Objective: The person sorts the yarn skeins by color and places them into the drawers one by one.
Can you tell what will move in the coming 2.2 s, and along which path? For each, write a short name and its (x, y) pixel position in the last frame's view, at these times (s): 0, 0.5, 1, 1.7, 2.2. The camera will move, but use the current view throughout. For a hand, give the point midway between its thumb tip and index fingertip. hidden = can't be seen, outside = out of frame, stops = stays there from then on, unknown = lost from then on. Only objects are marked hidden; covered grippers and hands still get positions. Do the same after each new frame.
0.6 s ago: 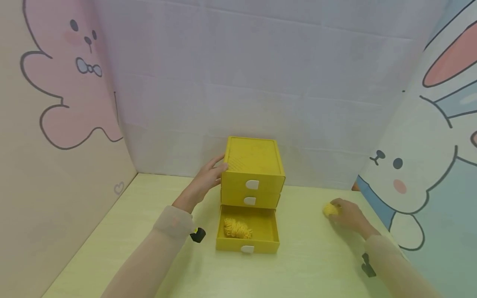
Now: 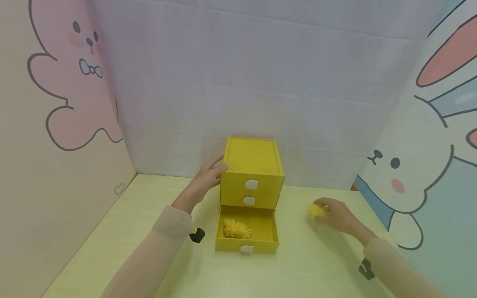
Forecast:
round yellow yarn ball: (317, 210) (300, 216) (277, 215) (259, 223) (252, 226)
right hand: (313, 211) (296, 216) (274, 215) (257, 223) (249, 227)

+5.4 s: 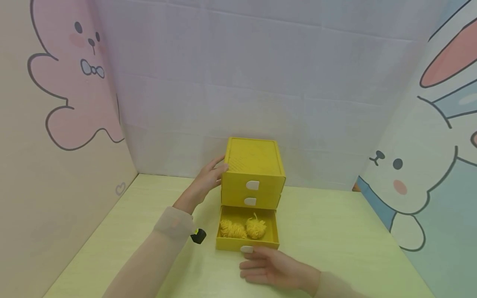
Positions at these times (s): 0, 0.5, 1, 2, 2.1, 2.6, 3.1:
yellow drawer with white handle: (247, 235) (247, 235) (247, 230) (248, 220) (248, 219) (248, 216) (248, 212)
right hand: (246, 252) (245, 250) (245, 245) (246, 230) (246, 228) (246, 223) (246, 218)

